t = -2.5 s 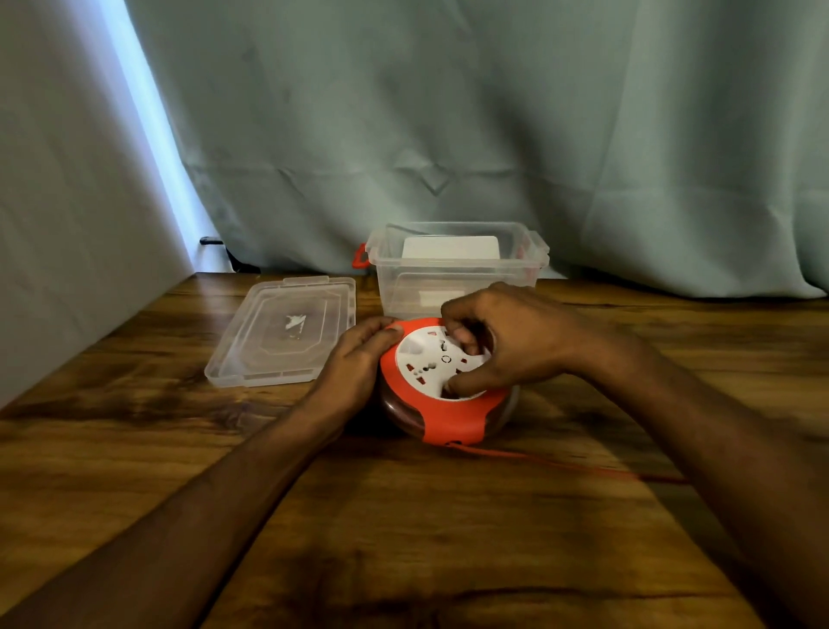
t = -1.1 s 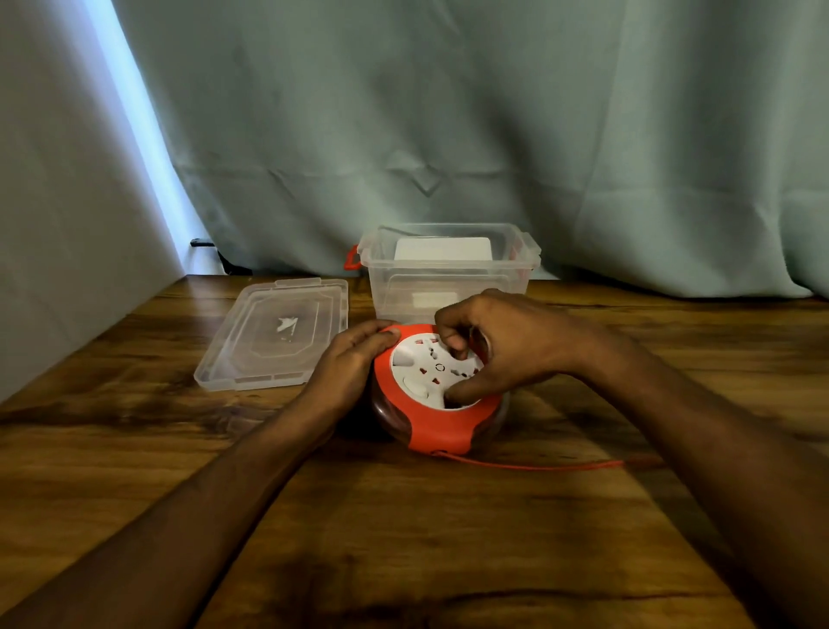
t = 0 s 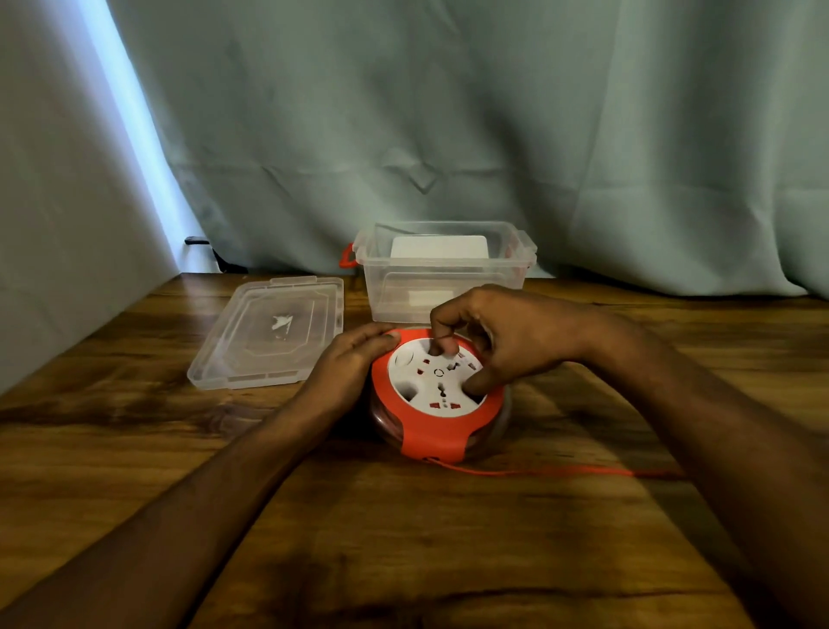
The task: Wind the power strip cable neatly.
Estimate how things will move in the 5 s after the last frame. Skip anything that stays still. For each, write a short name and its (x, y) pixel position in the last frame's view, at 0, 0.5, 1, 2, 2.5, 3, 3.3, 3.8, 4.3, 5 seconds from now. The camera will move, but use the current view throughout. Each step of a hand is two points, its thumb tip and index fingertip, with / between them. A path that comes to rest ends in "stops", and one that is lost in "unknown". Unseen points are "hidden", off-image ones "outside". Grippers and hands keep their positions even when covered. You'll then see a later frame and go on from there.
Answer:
right hand: (463, 386)/(453, 350) (440, 399)/(478, 363) (427, 373)/(464, 356) (453, 403)/(430, 340) (410, 392)/(446, 385) (467, 385)/(411, 334) (450, 404)/(412, 316) (424, 401)/(462, 374) (441, 367)/(414, 339) (460, 393)/(425, 311)

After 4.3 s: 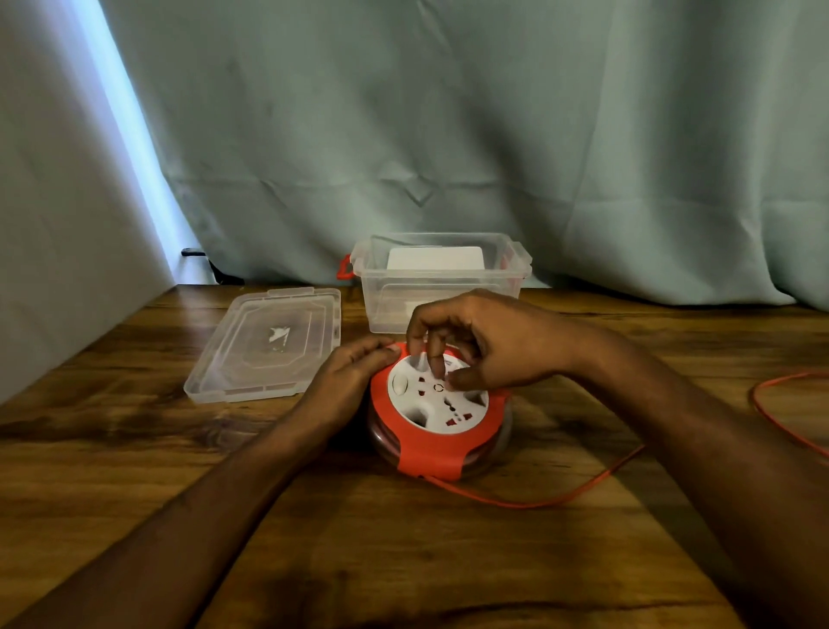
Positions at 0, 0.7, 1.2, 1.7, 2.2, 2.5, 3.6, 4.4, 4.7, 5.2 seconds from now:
left hand: (392, 346)/(410, 346) (393, 345)/(409, 348) (389, 342)/(405, 344) (393, 342)/(410, 342) (390, 343)/(408, 341) (393, 349)/(414, 344) (389, 339)/(407, 338) (387, 338)/(406, 338) (387, 338)/(396, 333) (387, 338)/(398, 337)
right hand: (439, 379)/(411, 351) (458, 405)/(422, 324) (434, 418)/(445, 366) (416, 420)/(458, 389) (450, 381)/(413, 344) (461, 390)/(404, 344) (423, 413)/(458, 378) (459, 391)/(387, 313) (457, 399)/(401, 305) (435, 410)/(463, 372)

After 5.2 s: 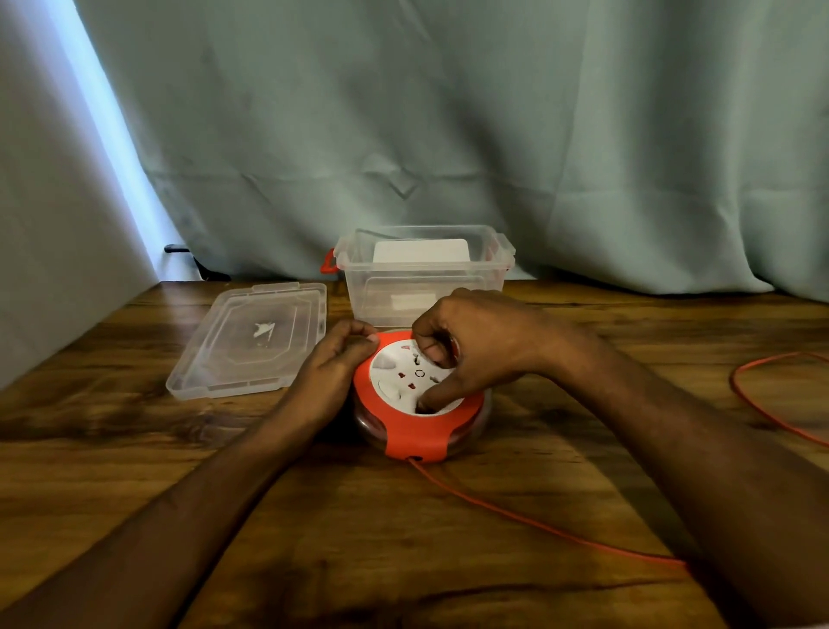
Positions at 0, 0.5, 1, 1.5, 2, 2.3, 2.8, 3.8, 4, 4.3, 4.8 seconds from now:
left hand: (371, 331)/(381, 330) (374, 336)/(385, 336) (372, 334)/(386, 335) (370, 334)/(379, 328) (365, 328)/(377, 328) (362, 326)/(373, 327) (352, 319)/(365, 318) (361, 325)/(375, 322) (364, 328)/(378, 326) (370, 335)/(387, 332) (370, 341)/(389, 341)
right hand: (418, 400)/(446, 363) (402, 394)/(436, 377) (447, 381)/(390, 315) (440, 395)/(403, 307) (408, 398)/(430, 354) (394, 392)/(433, 369) (361, 372)/(405, 344) (438, 379)/(433, 342) (444, 389)/(437, 340) (442, 400)/(437, 339) (414, 418)/(443, 380)

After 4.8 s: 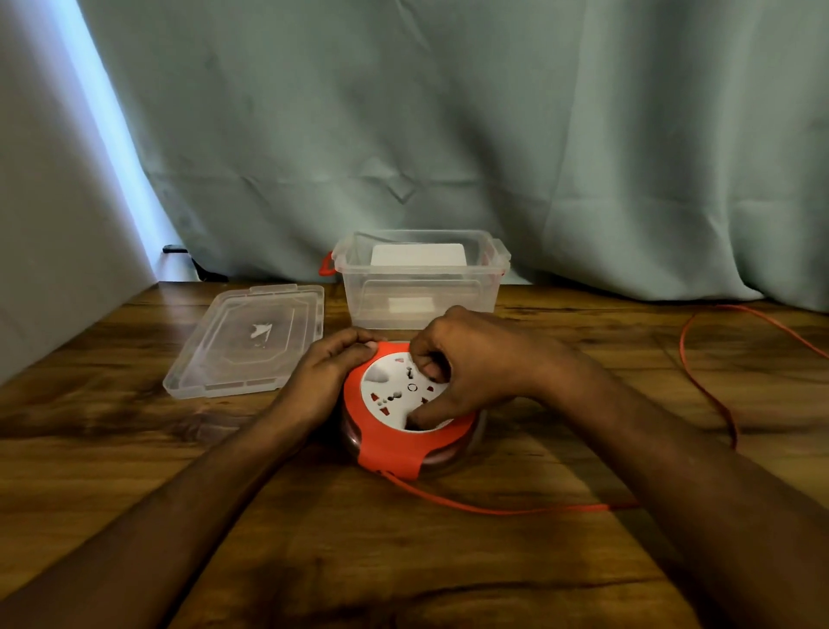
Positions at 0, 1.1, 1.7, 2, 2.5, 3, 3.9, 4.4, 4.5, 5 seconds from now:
left hand: (367, 343)/(386, 343) (366, 343)/(386, 342) (367, 343)/(387, 340) (365, 338)/(386, 338) (362, 337)/(382, 337) (361, 334)/(381, 337) (364, 337)/(373, 325) (360, 337)/(375, 332) (360, 338)/(377, 332) (367, 342)/(386, 339)
right hand: (410, 419)/(438, 381) (436, 389)/(398, 358) (410, 423)/(399, 348) (390, 419)/(428, 378) (416, 382)/(395, 354) (431, 390)/(390, 328) (390, 414)/(405, 359) (417, 370)/(391, 320) (427, 380)/(381, 320) (429, 394)/(394, 318)

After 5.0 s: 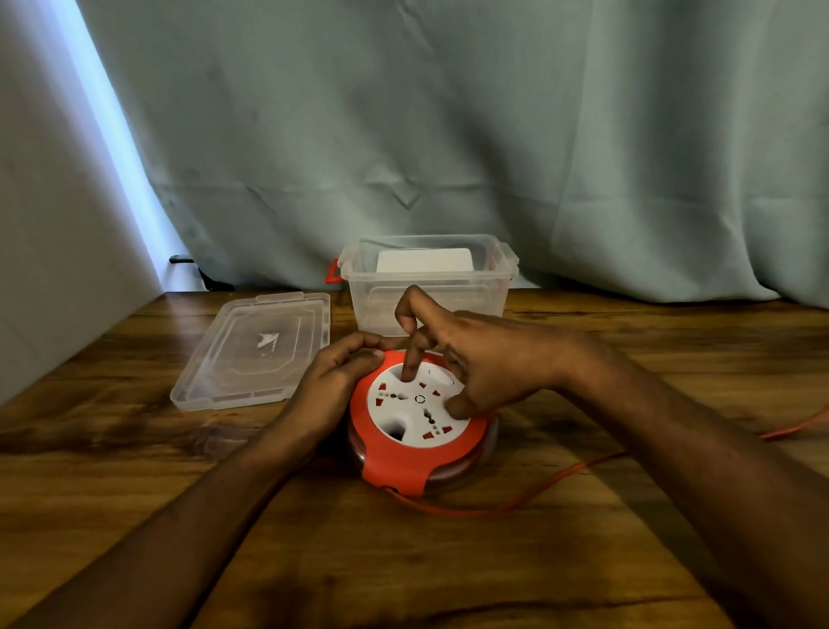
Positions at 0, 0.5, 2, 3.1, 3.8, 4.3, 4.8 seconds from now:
round orange and white power strip reel: (421, 416) (418, 424) (421, 418) (422, 412) (424, 403) stops
left hand: (373, 350)/(393, 347) (378, 354)/(398, 350) (375, 354)/(395, 349) (367, 344)/(377, 338) (376, 342)/(388, 353) (373, 338)/(390, 342) (376, 342)/(395, 354)
right hand: (438, 403)/(401, 326) (440, 422)/(405, 343) (439, 400)/(395, 362) (434, 424)/(429, 366) (430, 418)/(441, 364) (387, 399)/(434, 383) (450, 405)/(398, 334)

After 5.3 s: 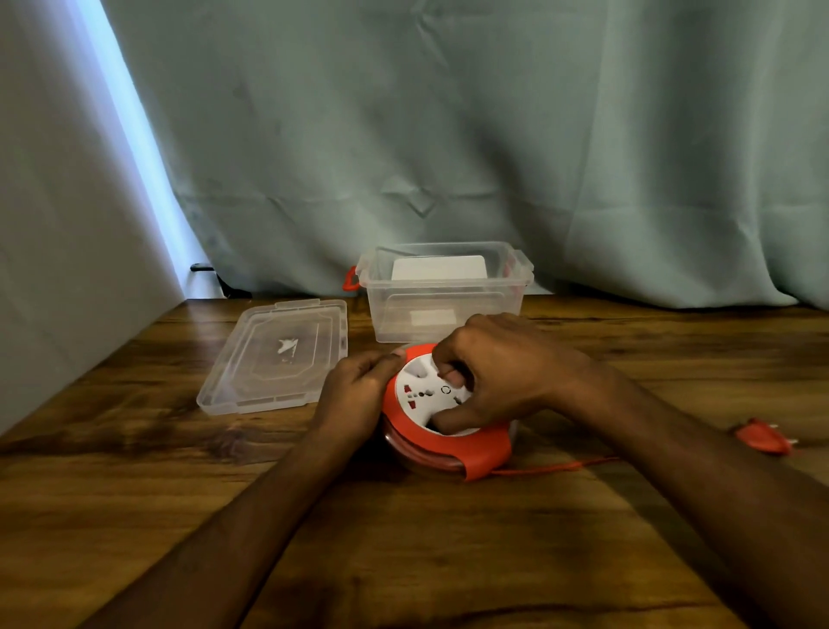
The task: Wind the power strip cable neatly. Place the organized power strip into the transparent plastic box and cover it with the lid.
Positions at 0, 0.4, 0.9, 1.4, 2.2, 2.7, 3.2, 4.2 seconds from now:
round orange and white power strip reel: (446, 407) (444, 405) (443, 417) (441, 410) (440, 415) (441, 410) (443, 411) (490, 502)
left hand: (395, 346)/(412, 358) (395, 346)/(412, 357) (398, 352)/(416, 365) (391, 349)/(409, 356) (393, 350)/(413, 359) (390, 349)/(409, 356) (391, 347)/(405, 350) (374, 295)/(353, 263)
right hand: (433, 426)/(462, 386) (442, 390)/(434, 356) (469, 415)/(419, 330) (414, 425)/(432, 375) (466, 418)/(410, 329) (420, 427)/(442, 379) (394, 401)/(432, 363) (494, 292)/(549, 254)

